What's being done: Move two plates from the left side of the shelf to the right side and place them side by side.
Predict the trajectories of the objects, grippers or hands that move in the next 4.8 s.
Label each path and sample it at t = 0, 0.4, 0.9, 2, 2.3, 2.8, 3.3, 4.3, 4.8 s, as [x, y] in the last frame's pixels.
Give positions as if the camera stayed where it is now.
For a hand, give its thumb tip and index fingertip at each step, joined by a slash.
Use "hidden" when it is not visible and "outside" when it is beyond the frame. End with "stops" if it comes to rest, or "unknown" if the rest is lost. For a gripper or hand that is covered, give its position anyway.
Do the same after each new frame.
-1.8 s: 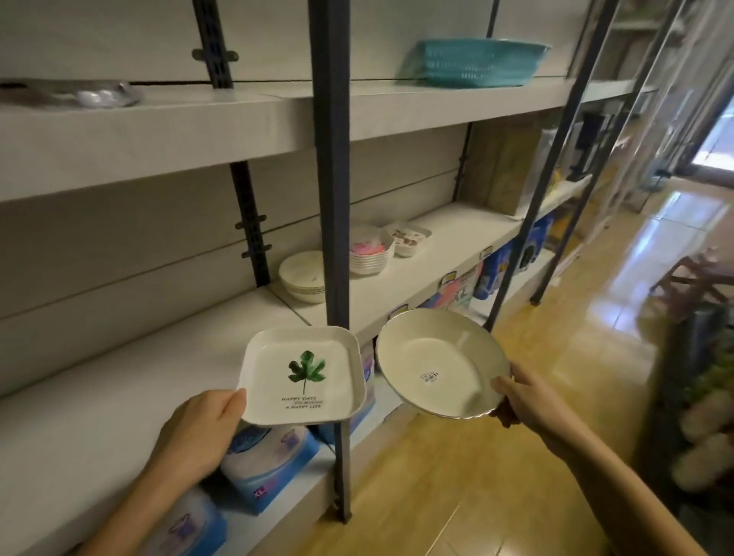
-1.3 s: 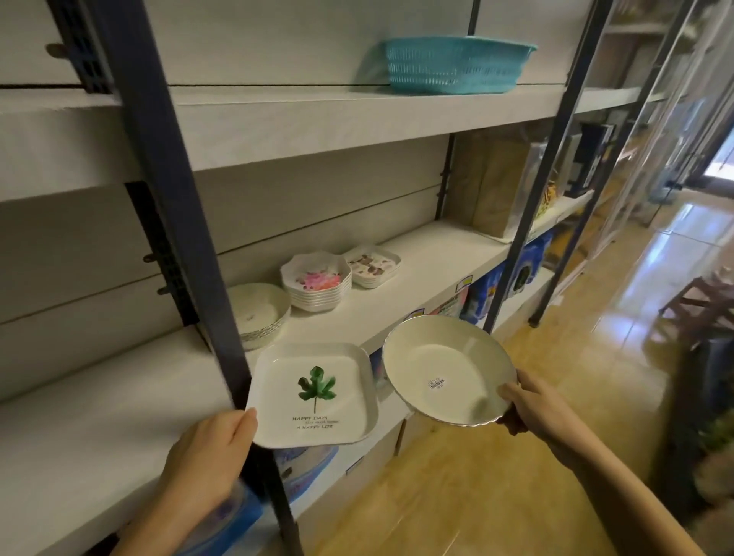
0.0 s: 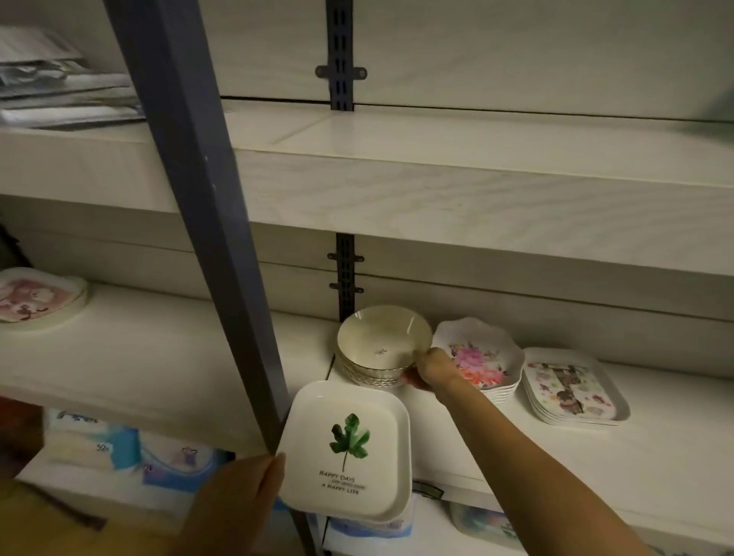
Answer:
square white plate with green leaf: [346, 451] [359, 443] [490, 448] [575, 382] stops
left hand: [285, 443]/[277, 479] [302, 442]/[295, 470] [433, 446]/[443, 477] [551, 381]/[547, 409] [549, 408]/[552, 429] [443, 457]/[436, 498] [189, 496]/outside outside outside
right hand: [415, 354]/[409, 367] [441, 366]/[432, 376] [626, 438]/[617, 446] outside outside/[719, 460] [565, 448]/[548, 454] [324, 497]/[313, 488] [51, 348]/[55, 350] outside/[8, 334]

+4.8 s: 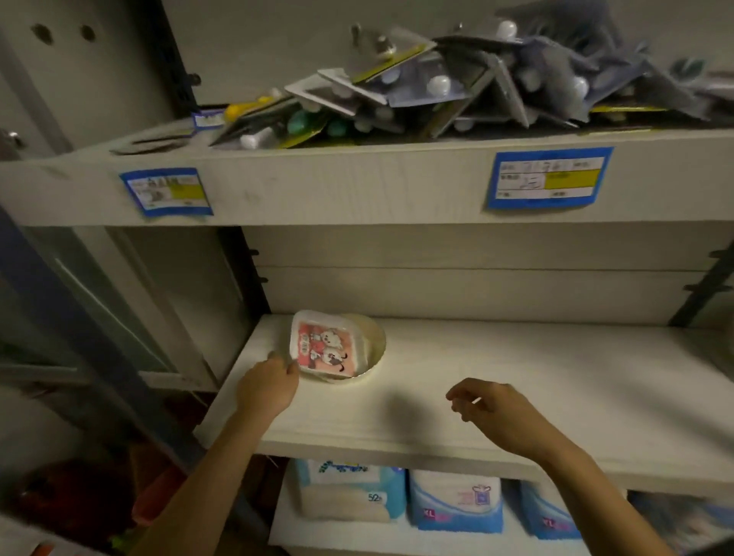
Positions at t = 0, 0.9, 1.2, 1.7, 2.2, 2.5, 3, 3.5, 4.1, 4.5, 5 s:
square pink cartoon plate: [327, 345] [284, 340] [263, 347] [250, 344] [345, 359] [433, 372] [719, 469] outside outside outside outside
round cream deep plate: [356, 349] [356, 349] [341, 338] [366, 351] [495, 407] [628, 467] outside outside outside outside outside
left hand: [293, 353]/[284, 365] [245, 355]/[254, 366] [219, 366]/[227, 374] [204, 361]/[216, 371] [291, 365]/[305, 377] [377, 371]/[391, 395] [667, 461]/[680, 490] outside outside outside unknown
right hand: [452, 396]/[442, 394] [365, 355]/[379, 361] [356, 362]/[367, 362] [396, 365]/[393, 377] [552, 445]/[543, 450] [717, 530]/[692, 529] outside outside outside outside outside

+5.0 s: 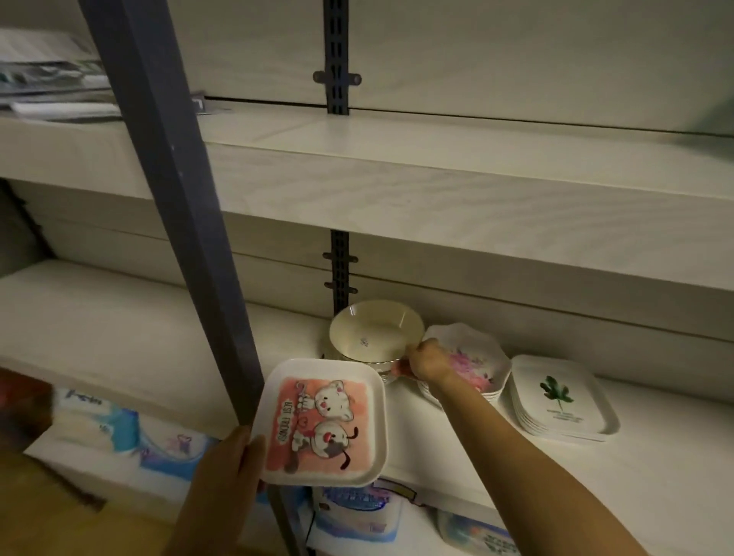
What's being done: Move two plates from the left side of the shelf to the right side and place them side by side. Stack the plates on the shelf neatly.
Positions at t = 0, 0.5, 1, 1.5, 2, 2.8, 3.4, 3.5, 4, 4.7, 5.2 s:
square pink cartoon plate: [334, 423] [350, 404] [523, 408] [567, 391] stops
stack of scalloped floral plates: [468, 363] [468, 363] [468, 363] [468, 363] [468, 363] [468, 363] [460, 361] [461, 362] [461, 388] [578, 454] outside
right hand: [409, 347]/[410, 357] [421, 351]/[416, 360] [640, 414]/[624, 418] [725, 428]/[705, 434] [710, 418]/[691, 423] [534, 393]/[527, 389] [484, 369]/[492, 372] [479, 375]/[490, 372] [481, 406]/[494, 393] [603, 482]/[595, 461] outside

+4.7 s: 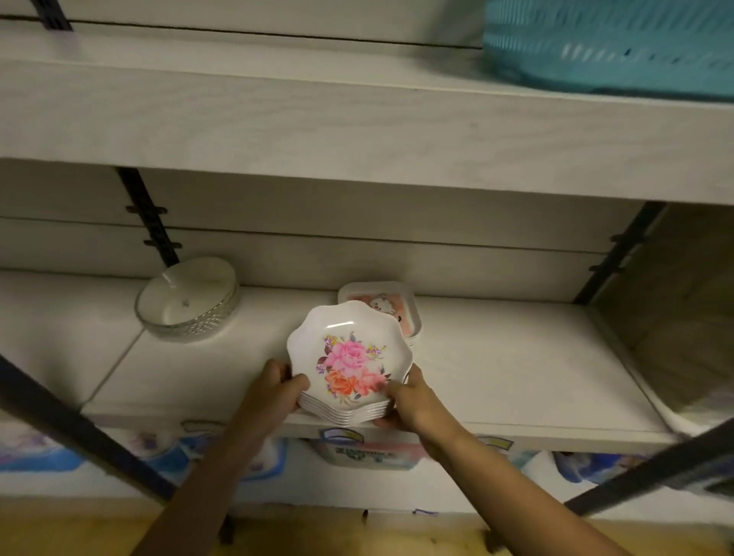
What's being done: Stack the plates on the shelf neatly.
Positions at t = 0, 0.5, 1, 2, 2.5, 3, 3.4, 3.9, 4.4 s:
square pink cartoon plate: [381, 306] [381, 306] [381, 306] [381, 306] [381, 306] [374, 311] [360, 321] [339, 357] [347, 354]
stack of scalloped floral plates: [350, 360] [475, 359] [486, 355] [489, 360] stops
stack of square white plates: [383, 318] [383, 318] [383, 318] [383, 318] [383, 318] [375, 329] [360, 337] [339, 374] [347, 372]
left hand: [310, 380]/[303, 376] [449, 376]/[435, 376] [458, 368]/[450, 375] [421, 344]/[411, 341] [316, 325]/[314, 326] [351, 308]/[350, 312] [332, 329]/[315, 316] [295, 354]/[296, 367] [304, 360]/[303, 375]
right hand: [371, 379]/[380, 364] [506, 379]/[510, 366] [516, 374]/[519, 373] [526, 336]/[536, 316] [410, 313]/[417, 303] [404, 307]/[411, 307] [388, 328]/[401, 309] [364, 353]/[379, 320] [377, 370]/[378, 346]

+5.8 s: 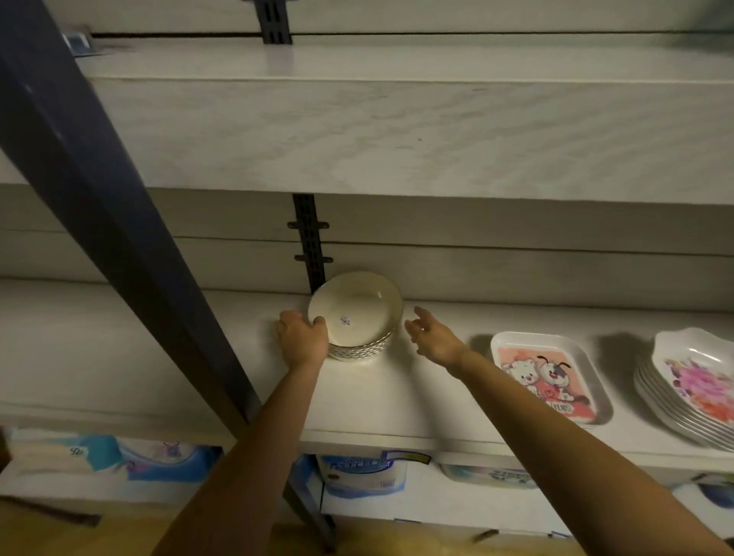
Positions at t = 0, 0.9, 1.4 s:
round cream deep plate: [356, 308] [366, 321] [401, 350]
stack of round cream plates: [356, 328] [366, 340] [400, 371]
left hand: [316, 320]/[301, 317] [320, 330]/[323, 313] [351, 363]/[356, 351]
right hand: [403, 322]/[414, 308] [409, 334]/[404, 301] [452, 368]/[449, 331]

